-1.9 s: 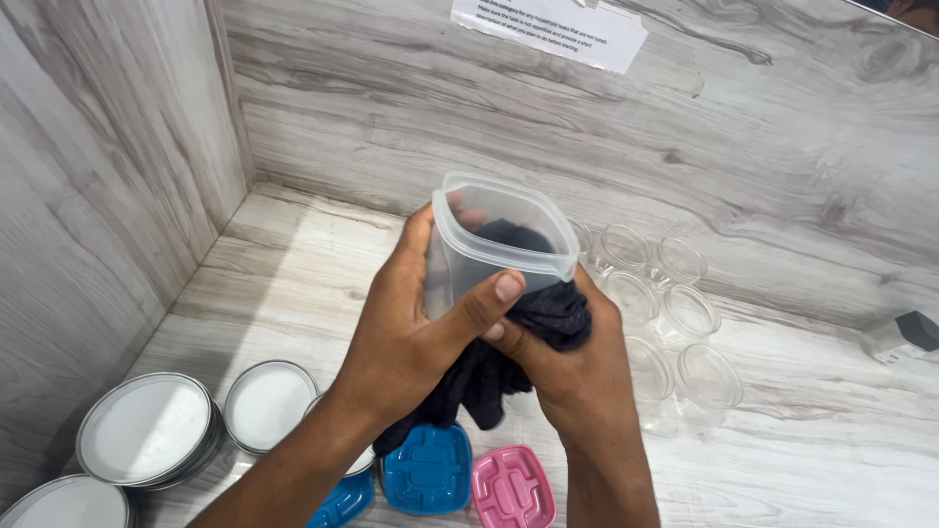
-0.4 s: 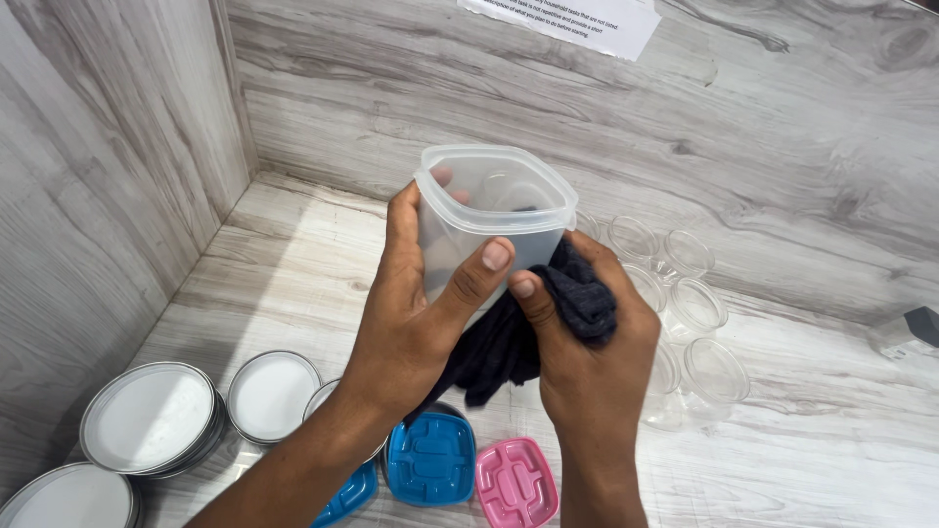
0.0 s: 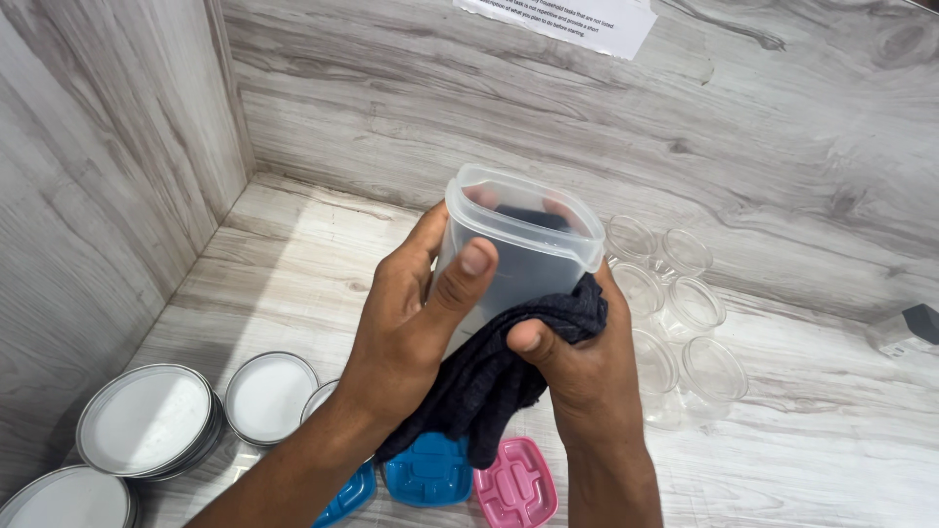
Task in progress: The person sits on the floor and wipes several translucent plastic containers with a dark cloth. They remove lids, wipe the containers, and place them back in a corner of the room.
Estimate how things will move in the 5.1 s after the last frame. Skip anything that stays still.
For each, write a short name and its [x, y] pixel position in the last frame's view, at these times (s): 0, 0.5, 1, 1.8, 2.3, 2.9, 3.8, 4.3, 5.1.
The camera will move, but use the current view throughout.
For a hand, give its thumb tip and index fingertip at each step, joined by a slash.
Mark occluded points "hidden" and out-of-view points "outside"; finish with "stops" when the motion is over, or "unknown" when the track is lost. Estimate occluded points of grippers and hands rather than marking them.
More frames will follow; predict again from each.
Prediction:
translucent square plastic container: [514, 252] [501, 270] [478, 241] [498, 233] [544, 248] [518, 252] [499, 283] [509, 341] [510, 369]
dark navy cloth: [499, 364] [495, 381] [497, 334] [530, 338] [519, 348] [497, 345] [521, 351] [598, 374] [630, 400]
left hand: [471, 253]/[503, 207] [422, 205]/[478, 283] [389, 193]/[458, 203] [506, 260]/[472, 192] [504, 273]/[498, 197] [441, 212]/[507, 208] [411, 212]/[493, 221] [426, 205]/[543, 267] [421, 211]/[539, 276]
right hand: [525, 336]/[540, 219] [567, 308]/[527, 255] [492, 292]/[516, 252] [536, 277]/[560, 226] [578, 308]/[608, 197] [544, 306]/[578, 198] [604, 256]/[582, 212] [625, 250]/[579, 224] [606, 230]/[552, 212]

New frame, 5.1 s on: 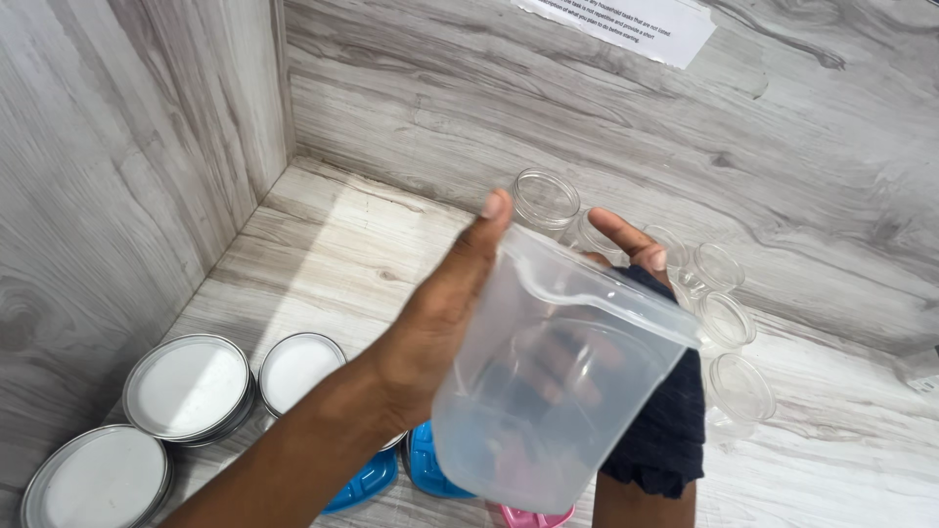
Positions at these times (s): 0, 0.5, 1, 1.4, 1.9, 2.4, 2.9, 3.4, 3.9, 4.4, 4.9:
translucent square plastic container: [555, 370] [449, 259] [423, 199] [412, 153] [419, 149] [421, 171] [326, 137] [302, 153] [301, 152] [317, 141] [317, 133]
dark navy cloth: [663, 411] [485, 434] [443, 466] stops
left hand: [480, 205]/[584, 279] [301, 110]/[464, 171] [315, 151]/[403, 77] [403, 153]/[362, 54] [442, 162]/[370, 70] [453, 175]/[382, 109] [374, 153]/[283, 98] [353, 181]/[259, 124] [321, 184]/[317, 171] [328, 164]/[310, 161] [330, 153]/[310, 151]
right hand: [658, 237]/[597, 214] [486, 333]/[459, 306] [426, 365]/[423, 336] [400, 385]/[434, 396] [381, 335]/[397, 352] [366, 349]/[391, 363] [362, 350]/[395, 370] stops

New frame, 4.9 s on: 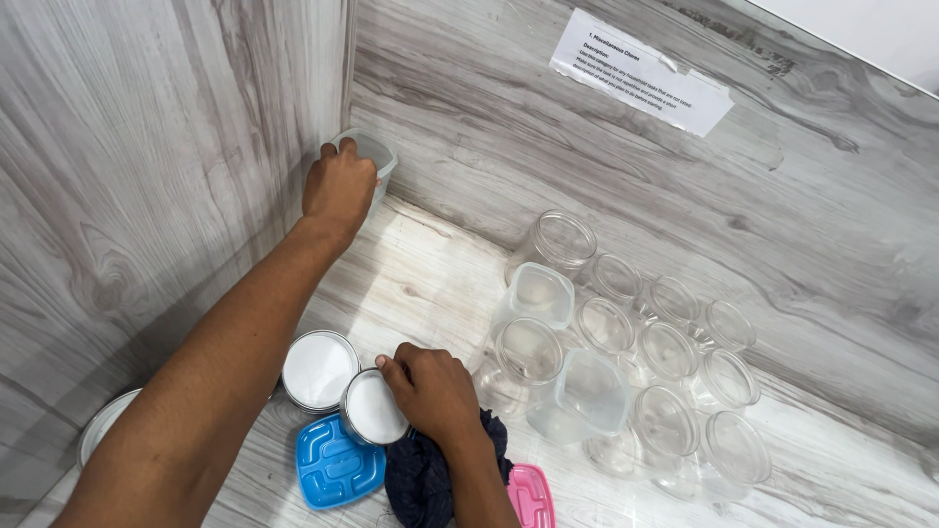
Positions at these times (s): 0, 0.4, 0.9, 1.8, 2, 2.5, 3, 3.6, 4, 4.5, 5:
dark navy cloth: [433, 474] [433, 474] [433, 474] [433, 474] [433, 474] [441, 479] [460, 469] [459, 414] [502, 426] [535, 425] [560, 430]
blue square lid: [425, 449] [425, 449] [425, 449] [425, 449] [425, 449] [425, 449] [425, 449] [425, 449] [425, 449] [466, 486] [469, 450]
left hand: [374, 184]/[358, 180] [372, 185]/[358, 182] [387, 191]/[356, 159] [414, 345]/[408, 332] [405, 357]/[397, 350] [443, 517]/[394, 454] [459, 464]/[446, 445] [442, 393]/[452, 387] [451, 417]/[463, 399] outside/[477, 456] [479, 474]/[468, 450]
right hand: [379, 358]/[400, 381] [378, 356]/[400, 382] [378, 355]/[402, 381] [398, 369]/[398, 368] [389, 369]/[398, 370] [396, 341]/[409, 358] [434, 353]/[437, 358] [438, 450]/[483, 374] [508, 447]/[533, 403] [546, 438]/[567, 411] [572, 448]/[597, 421]

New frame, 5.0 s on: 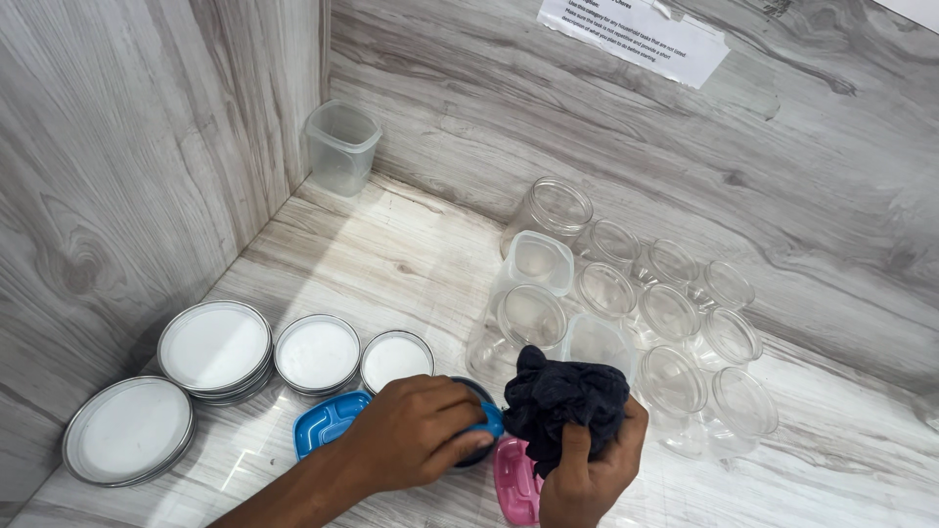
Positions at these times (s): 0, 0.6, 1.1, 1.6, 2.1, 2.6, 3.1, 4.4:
dark navy cloth: [565, 400] [493, 409] [517, 416] [530, 419] [523, 434] [478, 466] [509, 440] [493, 440]
blue square lid: [477, 422] [457, 381] [467, 422] [485, 410] [492, 410] [479, 405] [469, 419] [458, 417]
left hand: [487, 445]/[475, 423] [455, 366]/[464, 377] [471, 413]/[481, 417] [474, 440]/[496, 362] [483, 464]/[507, 365] [457, 417]/[495, 381] [449, 425]/[492, 374] [441, 416]/[486, 380]
right hand: [579, 416]/[603, 388] [488, 431]/[509, 389] [513, 419]/[533, 383] [532, 416]/[540, 378] [524, 435]/[527, 393] [462, 479]/[478, 439] [512, 420]/[516, 397] [482, 443]/[490, 409]

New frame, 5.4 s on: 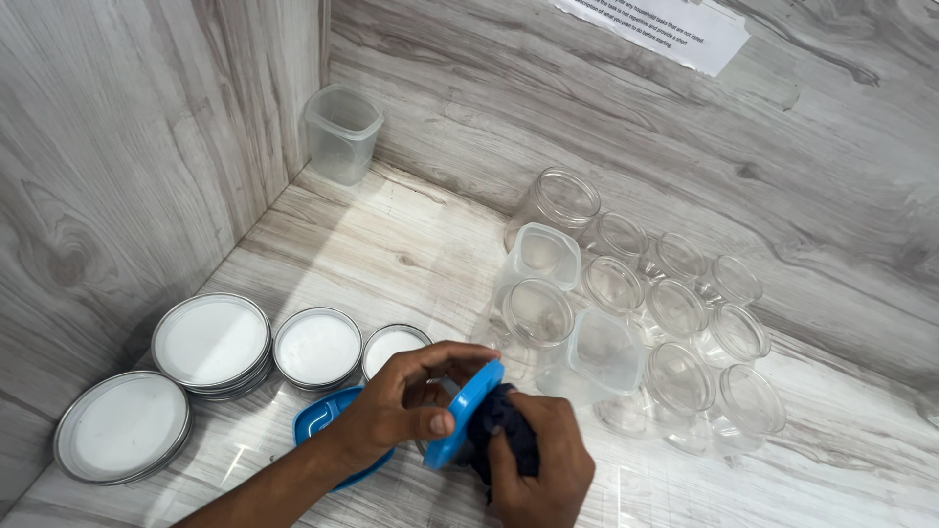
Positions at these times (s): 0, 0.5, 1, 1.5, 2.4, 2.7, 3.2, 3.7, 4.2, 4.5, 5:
dark navy cloth: [502, 433] [474, 423] [530, 433] [581, 415] [583, 455] [541, 468] [550, 458] [575, 427] [505, 438] [558, 437] [583, 443]
blue square lid: [462, 414] [428, 344] [457, 372] [463, 377] [467, 429] [464, 441] [464, 441] [464, 441] [464, 441] [464, 441] [441, 419]
translucent square plastic container: [596, 358] [596, 358] [596, 358] [595, 360] [589, 381] [537, 387] [512, 436] [513, 425] [464, 351] [431, 321] [410, 305]
left hand: [448, 425]/[489, 365] [422, 361]/[434, 286] [471, 403]/[447, 315] [474, 408]/[457, 323] [472, 474]/[463, 418] [466, 462]/[458, 354] [495, 518]/[475, 369] [508, 516]/[476, 355] [476, 420]/[426, 292] [449, 382]/[390, 271] [445, 359]/[377, 263]
right hand: [498, 429]/[514, 397] [477, 434]/[480, 389] [532, 401]/[539, 416] [580, 386]/[605, 380] [604, 437]/[627, 426] [564, 453]/[576, 437] [639, 456]/[652, 431] [618, 446]/[614, 416] [510, 460]/[515, 424] [579, 412]/[568, 397] [456, 472]/[468, 419]

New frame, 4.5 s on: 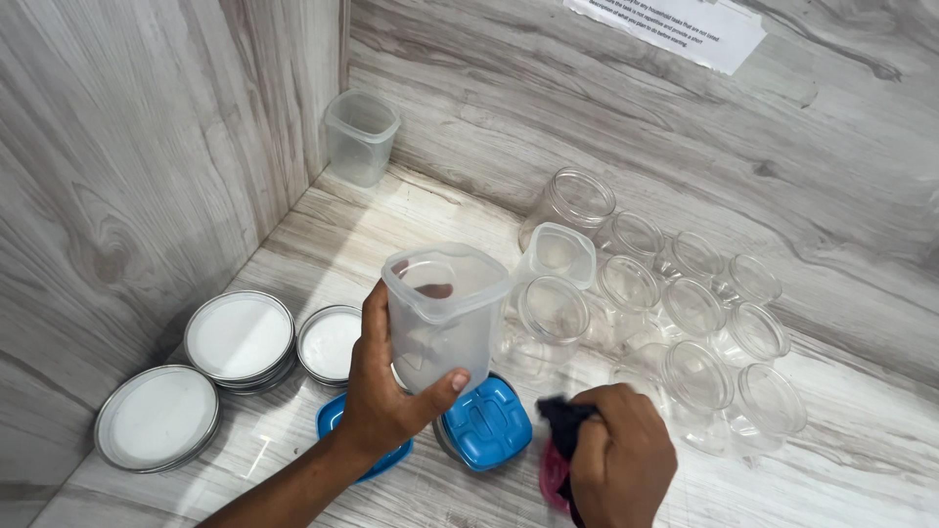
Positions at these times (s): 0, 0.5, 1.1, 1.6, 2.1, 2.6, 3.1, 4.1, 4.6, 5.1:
dark navy cloth: [569, 433] [595, 435] stops
blue square lid: [486, 422] [456, 411] [507, 295] [348, 49] [334, 99] [338, 91] [346, 90] [349, 91] [335, 92] [269, 43]
translucent square plastic container: [443, 315] [427, 301] [430, 296] hidden hidden hidden hidden hidden hidden hidden
left hand: [461, 376]/[401, 267] [456, 354]/[388, 260] [468, 350]/[392, 262] unknown
right hand: [590, 407]/[579, 392] [468, 466]/[479, 414] [607, 325]/[649, 284] [402, 96]/[400, 69] [356, 133]/[363, 103] [345, 121]/[366, 97] [355, 152]/[356, 81] [345, 157]/[349, 78] [312, 140]/[348, 64] [344, 373]/[285, 343]

